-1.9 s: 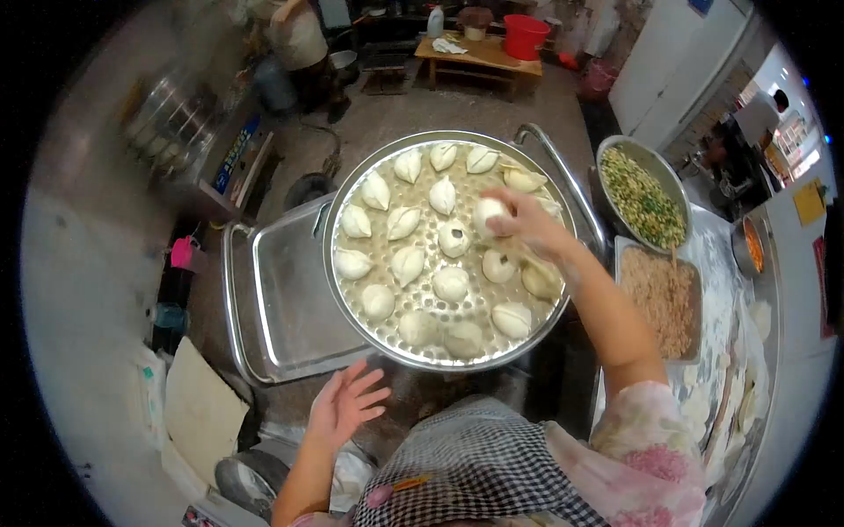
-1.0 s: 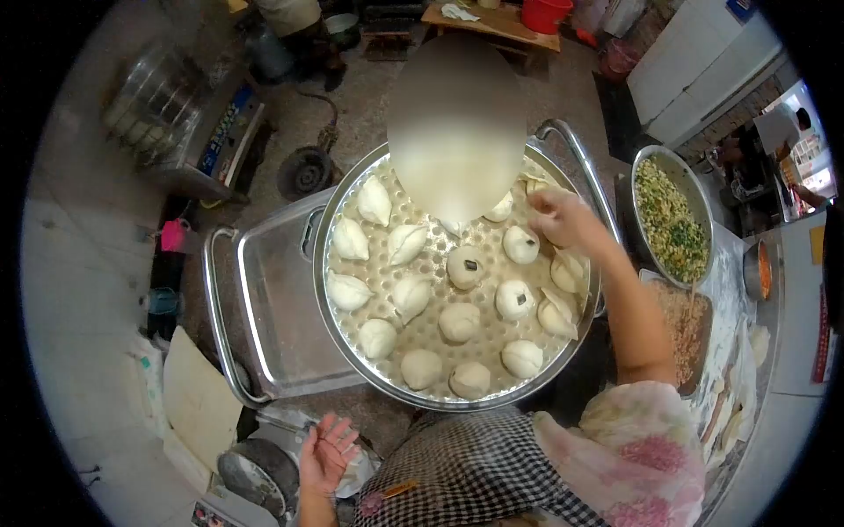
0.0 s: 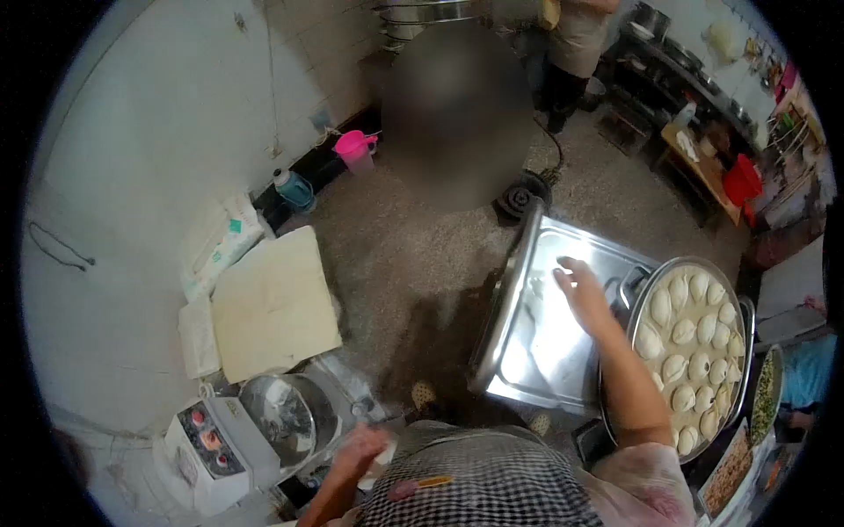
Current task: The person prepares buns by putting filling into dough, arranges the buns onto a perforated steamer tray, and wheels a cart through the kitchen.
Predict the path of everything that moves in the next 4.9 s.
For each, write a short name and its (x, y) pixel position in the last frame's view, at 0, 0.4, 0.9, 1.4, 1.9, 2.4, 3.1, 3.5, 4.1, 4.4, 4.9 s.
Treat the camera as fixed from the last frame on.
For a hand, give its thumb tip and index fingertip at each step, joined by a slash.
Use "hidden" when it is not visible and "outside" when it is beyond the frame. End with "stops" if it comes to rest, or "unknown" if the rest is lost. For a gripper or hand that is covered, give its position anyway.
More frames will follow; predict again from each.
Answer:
round perforated steamer tray: (686, 358) (686, 358) (686, 358) (686, 358) (686, 358) (686, 358) (677, 359) (667, 354) (662, 324) (648, 343) (700, 230)
stainless steel cart: (593, 323) (582, 319) (578, 278) (595, 273) (581, 292) (595, 311) (614, 290) stops
left hand: (361, 424)/(370, 426) (267, 356)/(274, 358) (305, 196)/(305, 199) (370, 147)/(366, 141) (402, 159)/(397, 163) (477, 201)/(474, 202) (548, 219)/(550, 221) (544, 193)/(544, 193) (715, 229)/(712, 248) (705, 236)/(705, 250) (663, 66)/(662, 72)
right hand: (558, 273)/(563, 261) (511, 245)/(545, 213) (527, 209)/(543, 191) (534, 210)/(544, 210) (502, 249)/(510, 247) (478, 278)/(495, 300) (601, 368)/(604, 364) (579, 400)/(581, 392) (588, 457)/(583, 456) (625, 442)/(620, 445) (743, 381)/(744, 385)

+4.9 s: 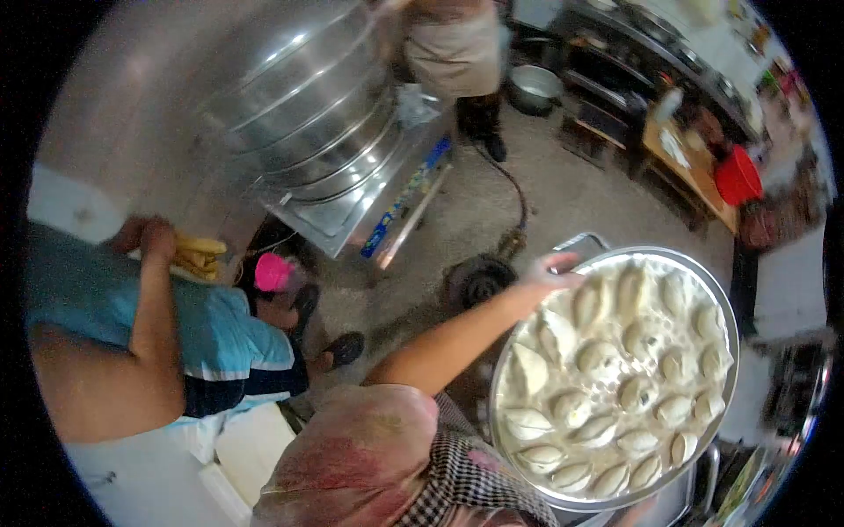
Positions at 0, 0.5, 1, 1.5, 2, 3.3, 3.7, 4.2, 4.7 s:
round perforated steamer tray: (615, 377) (432, 281) (374, 276) (378, 277) (403, 292) (393, 314) (388, 306) (398, 307) (395, 306)
left hand: (582, 280)/(578, 259) (333, 332)/(331, 329) (332, 394)/(331, 388) (345, 402)/(346, 399) (357, 397)/(352, 391) (344, 404)/(349, 388) stops
right hand: (656, 471)/(660, 467) (577, 239)/(577, 241) (440, 186)/(447, 190) (441, 181)/(428, 196) (491, 292)/(485, 270) (483, 297)/(480, 285) (503, 281)/(503, 273) (476, 298)/(482, 284) (479, 294)/(481, 286)

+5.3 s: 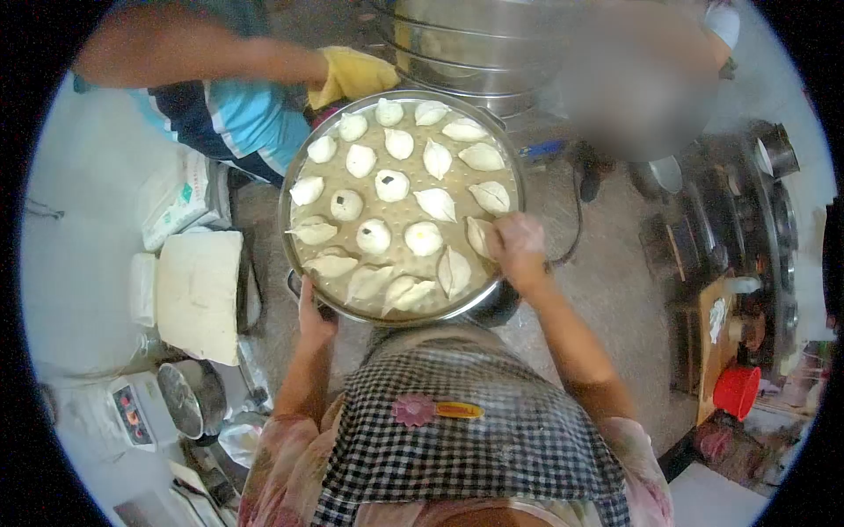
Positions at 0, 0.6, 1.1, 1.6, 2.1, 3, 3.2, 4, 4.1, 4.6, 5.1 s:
left hand: (309, 278)/(327, 266) (307, 276)/(325, 266) (310, 280)/(326, 273) (307, 280)/(328, 275) (307, 280)/(326, 273) (302, 280)/(322, 269) (305, 280)/(318, 267) (306, 223)/(301, 208) (317, 208)/(313, 195) (468, 348)/(473, 342) (422, 427)/(433, 425)
right hand: (494, 237)/(497, 226) (510, 267)/(515, 258) (495, 266)/(502, 252) (496, 269)/(504, 251) (496, 268)/(505, 251) (497, 270)/(507, 255) (489, 274)/(496, 260) (458, 397)/(459, 390) (455, 389)/(459, 381) (460, 446)/(465, 444) (416, 492)/(416, 491)

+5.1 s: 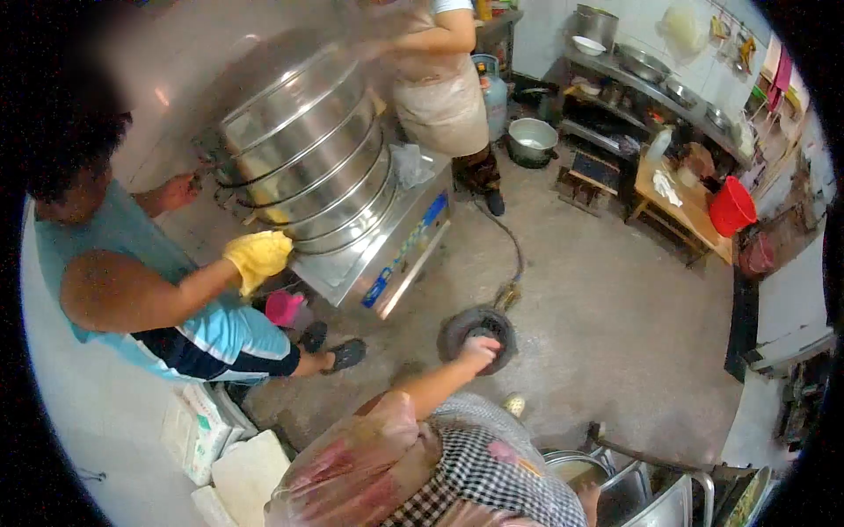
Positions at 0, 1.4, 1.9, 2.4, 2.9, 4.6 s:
stainless steel cart: (655, 507) outside outside outside outside outside
left hand: (491, 356)/(498, 346) (311, 415)/(316, 410) (278, 419)/(278, 422) (306, 422)/(301, 424) (333, 445)/(331, 445) (292, 461)/(295, 462)
right hand: (574, 488)/(574, 487) outside (390, 524)/(401, 519) outside outside outside

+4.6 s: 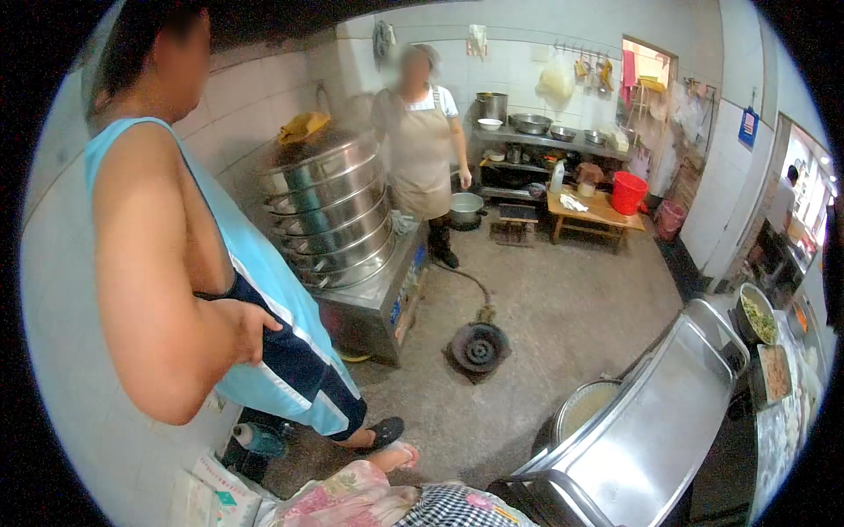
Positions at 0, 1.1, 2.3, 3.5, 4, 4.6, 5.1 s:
stainless steel cart: (646, 422) (637, 426) (642, 435) (633, 432) (643, 440) stops
left hand: (415, 456)/(417, 457) (431, 462)/(428, 460) (440, 481)/(440, 482) (431, 371)/(430, 373) (450, 468)/(447, 473) (450, 460)/(443, 473) (455, 460)/(456, 464)
right hand: outside (581, 520)/(593, 512) outside/(595, 524) (588, 524)/(602, 513) stops

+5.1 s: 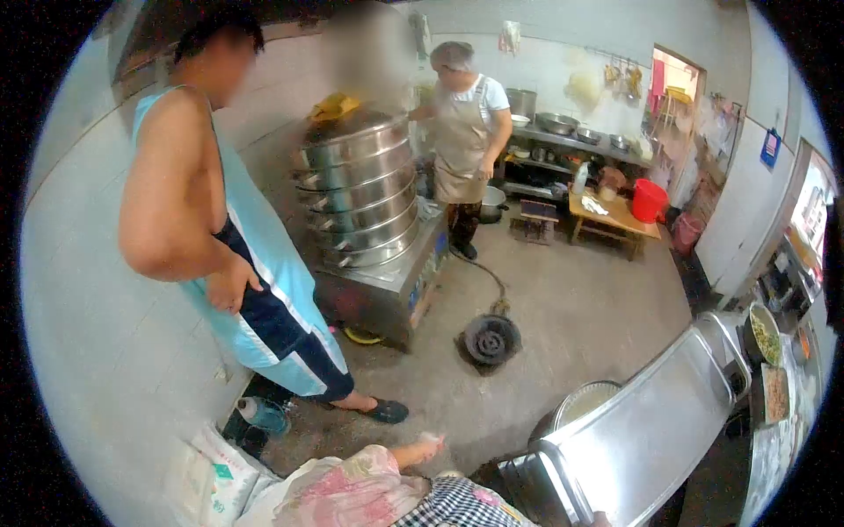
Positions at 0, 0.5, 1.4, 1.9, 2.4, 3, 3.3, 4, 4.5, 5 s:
stainless steel cart: (646, 435) (636, 429) (651, 409) (659, 400) (730, 419) (724, 426) (725, 411) (718, 421) (727, 424) (708, 407)
left hand: (443, 441)/(444, 445) (456, 456)/(454, 454) (422, 445)/(420, 447) (392, 438)/(390, 439) (384, 440)/(386, 436) (416, 439)/(420, 444) (411, 432)/(411, 436) (603, 512)/(628, 519) outside outside/(631, 521)
right hand: (581, 525)/(592, 518) outside/(592, 520) outside/(598, 512) outside/(579, 522) outside outside outside (623, 509)/(613, 487) unknown

